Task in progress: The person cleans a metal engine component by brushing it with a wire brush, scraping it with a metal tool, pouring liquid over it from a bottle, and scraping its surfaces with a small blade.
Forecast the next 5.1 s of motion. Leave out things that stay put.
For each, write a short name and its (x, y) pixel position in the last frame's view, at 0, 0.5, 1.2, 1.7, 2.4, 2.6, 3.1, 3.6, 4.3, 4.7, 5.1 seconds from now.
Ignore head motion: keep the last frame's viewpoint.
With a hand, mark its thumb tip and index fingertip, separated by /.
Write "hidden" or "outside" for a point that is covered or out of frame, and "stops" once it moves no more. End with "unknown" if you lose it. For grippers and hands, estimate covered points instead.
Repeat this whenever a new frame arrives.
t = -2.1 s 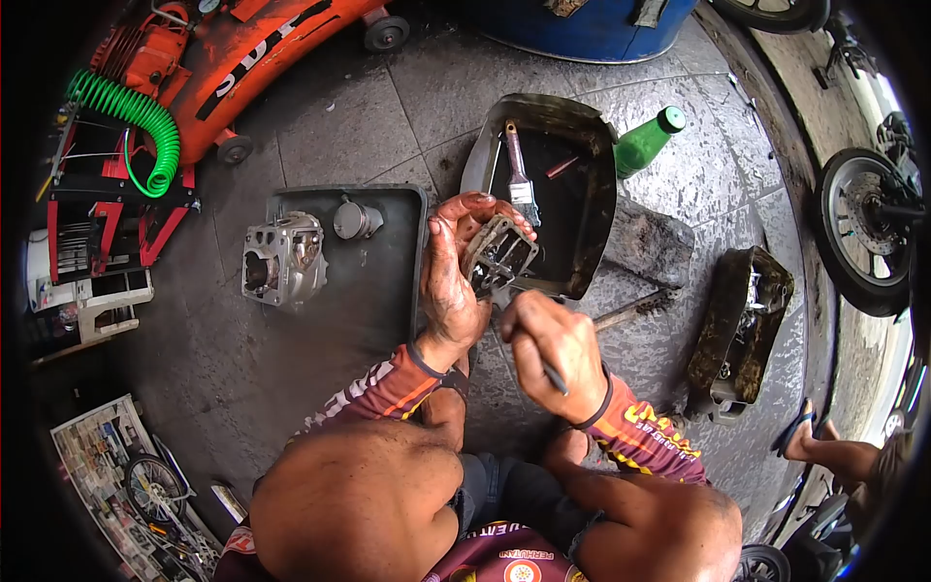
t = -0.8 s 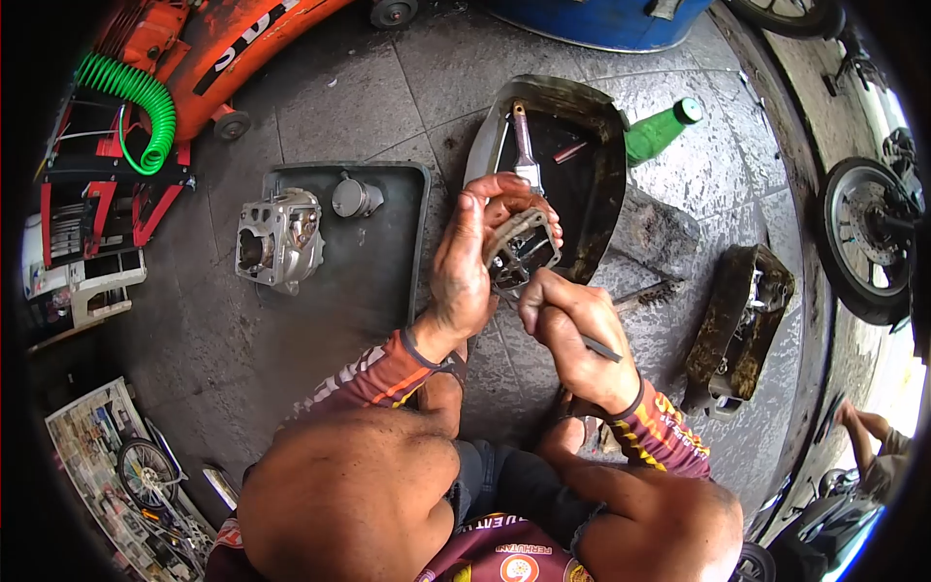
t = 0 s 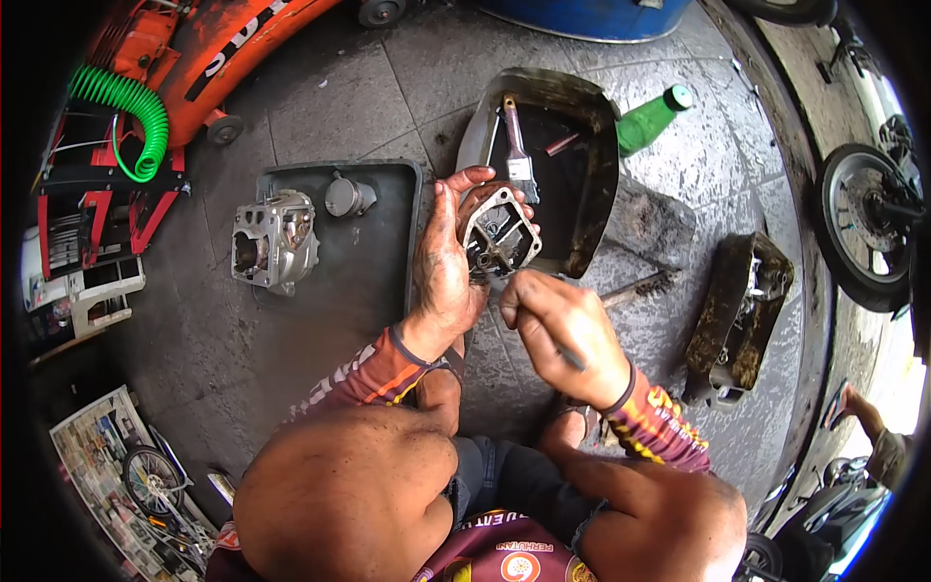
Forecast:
small metal engine cover: (500, 236) (505, 243) (503, 245) (502, 251) (511, 259) (510, 261) (511, 261) (503, 251) (506, 253) stops
thin metal scraper tool: (538, 322) (537, 323) (528, 330) (530, 331) (546, 313) (542, 313) (555, 306) (525, 317) (532, 315) (543, 301) (545, 311)
left hand: (433, 182)/(492, 172) (438, 190)/(498, 185) (427, 180)/(505, 174) (423, 187)/(505, 179) (446, 180)/(533, 199) (447, 179)/(534, 197) (457, 182)/(530, 194) (425, 181)/(515, 182) (426, 180)/(516, 183) (436, 179)/(522, 191) (439, 182)/(522, 190)
right hand: (528, 311)/(521, 303) (525, 314)/(513, 309) (510, 329)/(501, 315) (513, 328)/(505, 317) (526, 322)/(517, 302) (521, 334)/(510, 317) (534, 310)/(528, 292) (512, 316)/(505, 310) (525, 314)/(516, 310) (529, 301)/(519, 293) (518, 324)/(511, 308)

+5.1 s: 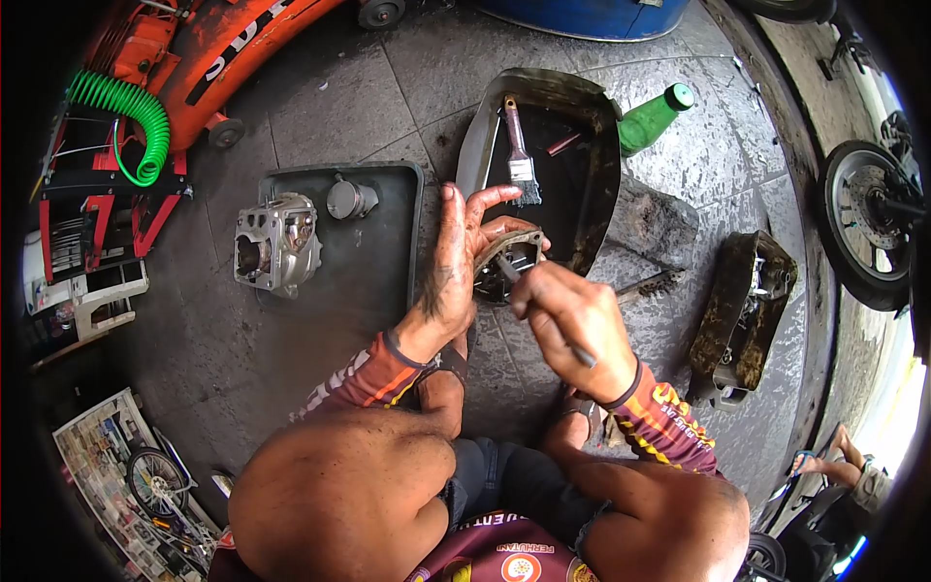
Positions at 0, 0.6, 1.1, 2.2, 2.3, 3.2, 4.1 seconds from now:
small metal engine cover: (506, 262) (502, 263) (507, 263) (502, 251) (501, 252) (501, 248) (477, 228)
thin metal scraper tool: (547, 313) (525, 344) (546, 309) (533, 327) (538, 315) (544, 329) (531, 317)
left hand: (439, 184)/(523, 192) (423, 187)/(510, 182) (433, 183)/(518, 187) (411, 191)/(502, 171) (408, 189)/(501, 174) (391, 205)/(484, 171) (375, 197)/(454, 165)
right hand: (520, 326)/(512, 310) (515, 337)/(505, 332) (526, 314)/(522, 300) (515, 325)/(513, 315) (525, 315)/(515, 308) (525, 314)/(517, 328) (531, 312)/(517, 314)

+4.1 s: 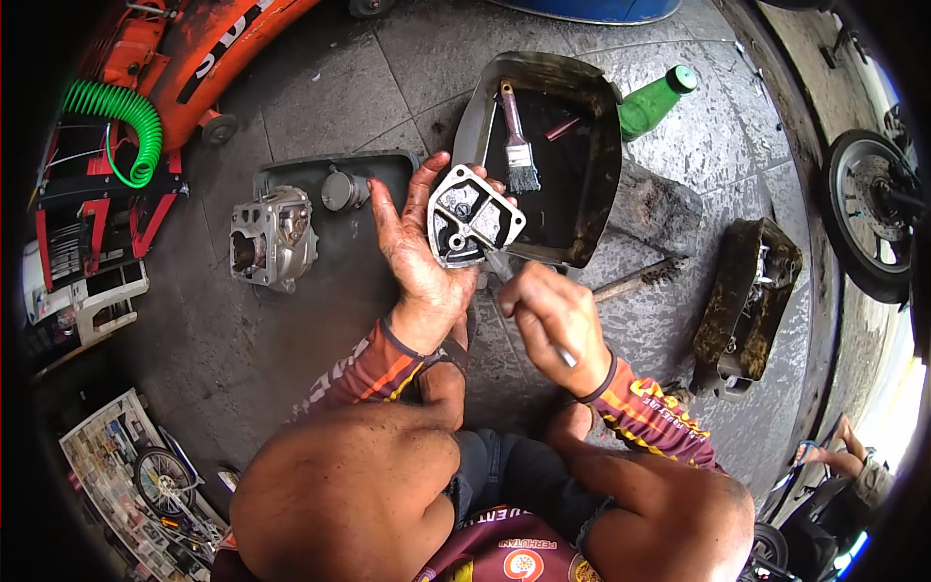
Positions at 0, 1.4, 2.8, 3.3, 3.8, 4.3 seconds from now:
small metal engine cover: (473, 217) (482, 230) (476, 223) (493, 241) stops
thin metal scraper tool: (529, 308) (558, 286) (577, 302) (567, 311) (583, 310) (585, 309)
left hand: (366, 188)/(446, 152) (377, 179)/(472, 158) (398, 171)/(493, 169) (362, 191)/(481, 159) (370, 188)/(492, 158) (362, 202)/(487, 162)
right hand: (529, 303)/(515, 306) (540, 282)/(535, 272) (547, 287)/(538, 285) (548, 296)/(537, 298) stops

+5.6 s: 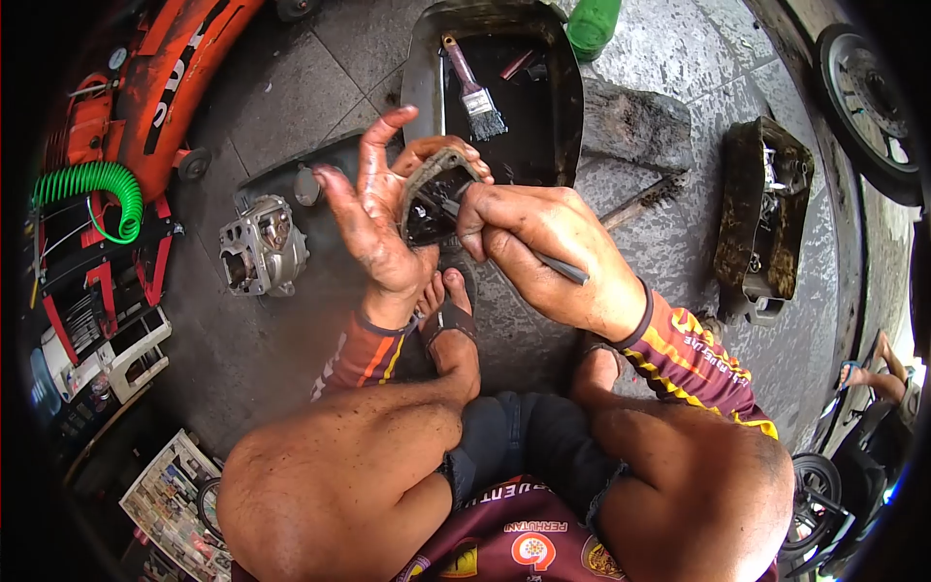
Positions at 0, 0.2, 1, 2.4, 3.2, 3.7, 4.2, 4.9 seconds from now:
small metal engine cover: (436, 194) (439, 194) (428, 178) (430, 131) (458, 106) (457, 109) stops
thin metal scraper tool: (516, 243) (518, 241) (617, 248) (611, 240) stops
green plastic bottle: (594, 23) (594, 23) (594, 23) outside (531, 82) (590, 76) (649, 90) (644, 102)
left hand: (289, 184)/(410, 108) (296, 181)/(415, 109) (348, 153)/(413, 131) (369, 103)/(430, 87) (400, 78)/(462, 64) (410, 86)/(454, 69) (414, 91)/(460, 82) (434, 89)/(451, 77)
right hand: (497, 232)/(489, 242) (500, 240)/(491, 244) (605, 254)/(611, 244) (626, 34)/outside (695, 121)/(634, 18) (715, 123)/(690, 40) (734, 143)/(710, 62) (734, 150)/(718, 77)

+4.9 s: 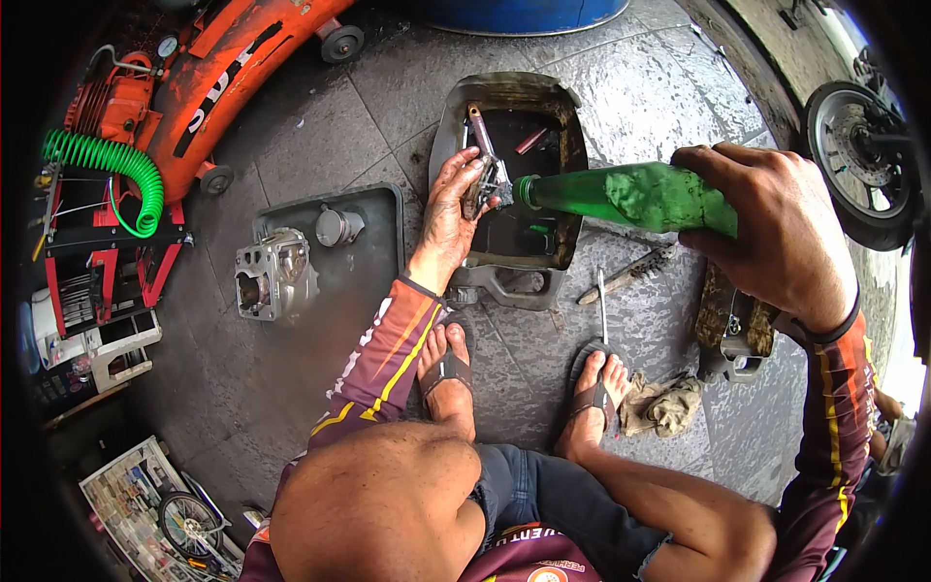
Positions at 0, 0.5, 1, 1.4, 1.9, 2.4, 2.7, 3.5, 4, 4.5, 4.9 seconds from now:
small metal engine cover: (482, 185) (483, 178) (482, 179) (481, 200) (487, 190) (473, 211) (474, 196) (498, 185) (492, 182) (489, 178) (490, 174)
green plastic bottle: (637, 198) (647, 185) (648, 203) (640, 213) (644, 204) (630, 223) (627, 220) (630, 202) (629, 203) (630, 197) (628, 194)
left hand: (462, 159)/(477, 149) (503, 185)/(495, 158) (499, 192)/(486, 163) (441, 154)/(485, 166) (512, 191)/(503, 167) (444, 154)/(470, 184) (443, 154)/(466, 175) (473, 166)/(484, 162) (453, 164)/(488, 157) (454, 162)/(474, 152) (456, 161)/(471, 155)
right hand: (705, 229)/(697, 173) (717, 217)/(708, 161) (721, 236)/(709, 177) (714, 246)/(698, 179) (712, 234)/(702, 178) (701, 252)/(690, 192) (702, 248)/(695, 188) (696, 228)/(692, 176) (695, 228)/(690, 177) (698, 223)/(690, 174) (693, 219)/(686, 169)

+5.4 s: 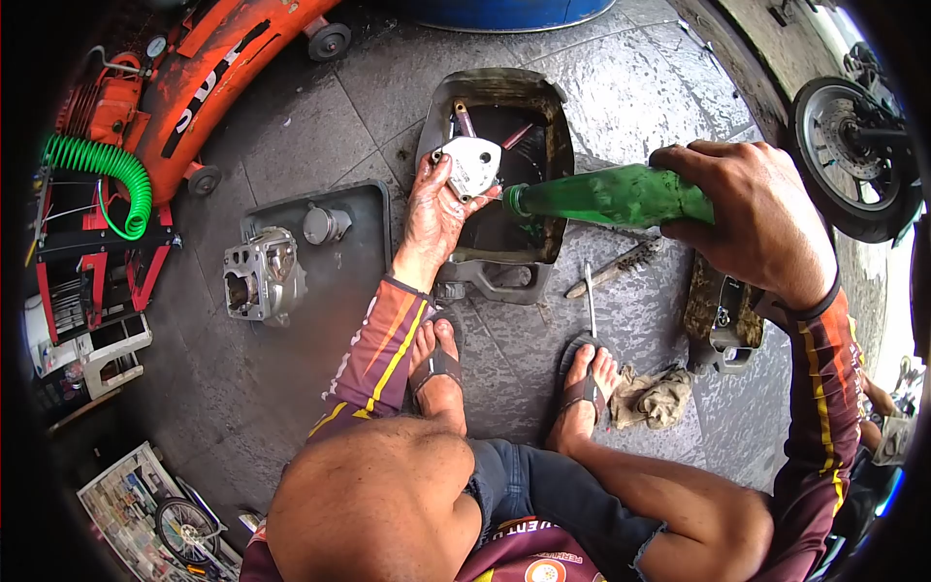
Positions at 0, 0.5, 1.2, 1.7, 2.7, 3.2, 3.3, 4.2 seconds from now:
small metal engine cover: (468, 166) (458, 160) (472, 184) (470, 163) (468, 178) (480, 198) (479, 200) (485, 196)
left hand: (446, 158)/(453, 147) (472, 167)/(457, 145) (465, 164)/(469, 171) (487, 182)/(466, 155) (480, 176)/(467, 167) (458, 157)/(487, 176) (448, 157)/(480, 178) (467, 174)/(484, 177)
right hand: (687, 230)/(668, 167) (690, 225)/(674, 158) (687, 209)/(682, 164) (684, 215)/(675, 158) (692, 211)/(680, 153) (684, 217)/(674, 157) (684, 218)/(674, 158) unknown

